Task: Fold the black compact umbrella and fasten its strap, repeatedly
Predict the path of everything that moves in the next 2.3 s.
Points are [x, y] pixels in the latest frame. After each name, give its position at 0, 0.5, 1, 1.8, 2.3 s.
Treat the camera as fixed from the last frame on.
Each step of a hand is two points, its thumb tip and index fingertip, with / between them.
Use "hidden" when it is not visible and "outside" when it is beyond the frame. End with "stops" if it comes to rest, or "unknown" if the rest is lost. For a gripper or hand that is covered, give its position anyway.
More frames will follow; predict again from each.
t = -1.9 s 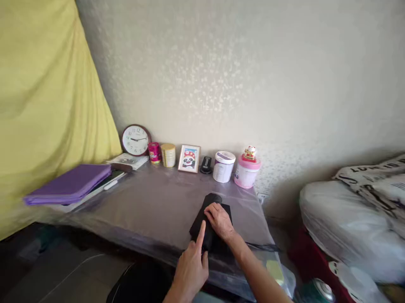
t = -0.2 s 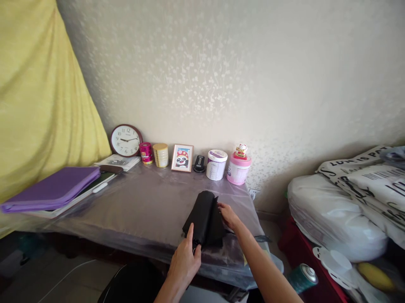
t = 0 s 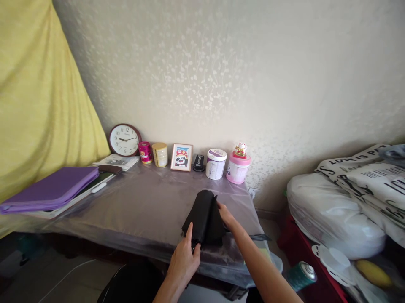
left hand: [195, 244]/[190, 223] [195, 243]/[189, 223] [195, 244]/[190, 223] [197, 244]/[191, 223] [200, 251]/[200, 228]
right hand: [212, 208]/[208, 207] [211, 206]/[209, 207] [214, 205]/[210, 205] [214, 205]/[209, 206] [201, 203]/[212, 198]

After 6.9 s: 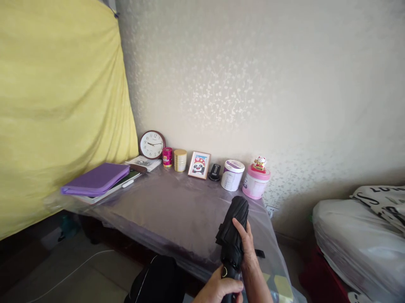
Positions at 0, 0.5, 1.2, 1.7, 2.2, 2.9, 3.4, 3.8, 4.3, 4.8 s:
black compact umbrella: [233, 233] [231, 235] [230, 237] [229, 237] [229, 236] [230, 238] [231, 239] [231, 240] [234, 243] [241, 241]
left hand: [239, 284]/[241, 288] [230, 286]/[223, 259] [226, 289]/[214, 254] [237, 286]/[237, 262] [228, 283]/[221, 248] [227, 287]/[216, 247] [227, 289]/[218, 247] [236, 284]/[228, 253] [227, 286]/[217, 239] [233, 267]/[230, 234]
right hand: [236, 220]/[240, 214] [229, 222]/[236, 217] [230, 223]/[234, 221] [232, 221]/[226, 223] [228, 221]/[231, 219] [226, 224]/[232, 222] [229, 225]/[232, 223] [235, 227]/[229, 227] [233, 232]/[234, 229] [242, 237]/[251, 227]

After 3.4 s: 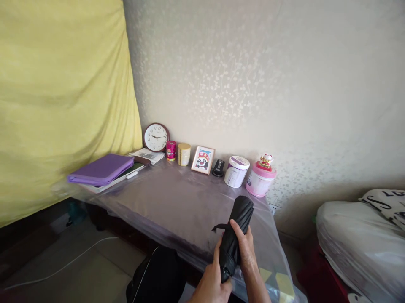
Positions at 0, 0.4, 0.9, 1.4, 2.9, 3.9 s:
black compact umbrella: [234, 236] [235, 236] [237, 240] [244, 238] [242, 236] [239, 237]
left hand: [228, 283]/[220, 242] [238, 280]/[230, 249] [229, 281]/[220, 234] [236, 262]/[233, 230] [234, 264]/[234, 243] [216, 276]/[227, 239]
right hand: [233, 222]/[235, 220] [239, 224]/[232, 223] [237, 229]/[237, 226] [246, 234]/[255, 225] [238, 232]/[233, 232] [240, 233]/[229, 226]

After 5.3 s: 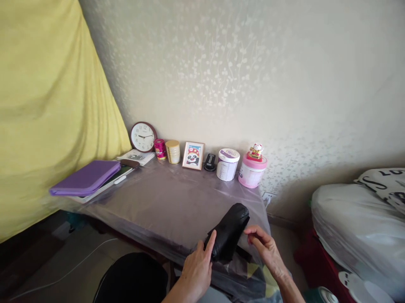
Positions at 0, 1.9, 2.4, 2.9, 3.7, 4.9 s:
black compact umbrella: [228, 233] [227, 217] [223, 215] [219, 213] [230, 227] [227, 231]
left hand: [205, 263]/[214, 232] [211, 247]/[205, 248] unknown
right hand: [249, 235]/[245, 233] [269, 233]/[265, 230] unknown

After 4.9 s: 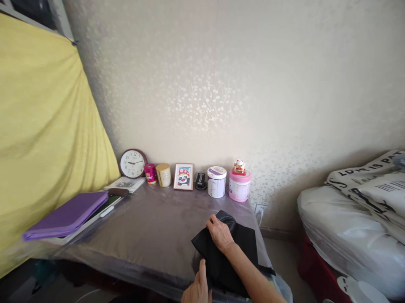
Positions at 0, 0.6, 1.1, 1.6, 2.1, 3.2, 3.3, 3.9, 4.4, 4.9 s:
left hand: [204, 293]/[204, 258] [207, 296]/[207, 255] [208, 292]/[206, 258] [210, 289]/[202, 258] [210, 276]/[202, 253] [211, 280]/[203, 256] [210, 279]/[202, 256] [211, 279]/[216, 252] [208, 275]/[214, 251] [208, 277]/[208, 249]
right hand: [209, 225]/[208, 228] [211, 245]/[206, 245] [217, 221]/[215, 224] [235, 212]/[232, 213] [250, 244]/[249, 243] [211, 228]/[212, 223] [210, 227]/[209, 227] [214, 240]/[207, 240] [218, 215]/[214, 215] [238, 218]/[237, 216]

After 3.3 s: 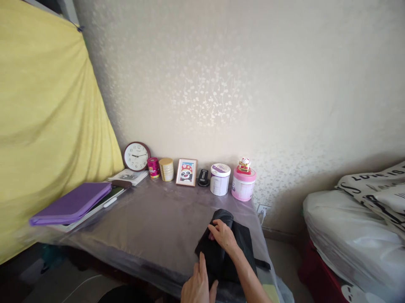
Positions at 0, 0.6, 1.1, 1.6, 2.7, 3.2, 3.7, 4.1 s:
left hand: [209, 278]/[202, 254] [210, 277]/[216, 251] [207, 273]/[215, 249] [207, 276]/[209, 247] [208, 276]/[207, 245] [207, 277]/[209, 249] [212, 272]/[212, 256] [219, 278]/[214, 247]
right hand: [211, 225]/[210, 225] [215, 239]/[208, 239] [220, 213]/[216, 213] [241, 218]/[240, 216] [244, 228]/[240, 228] [218, 218]/[219, 214] [214, 220]/[212, 219] [212, 235]/[206, 236]

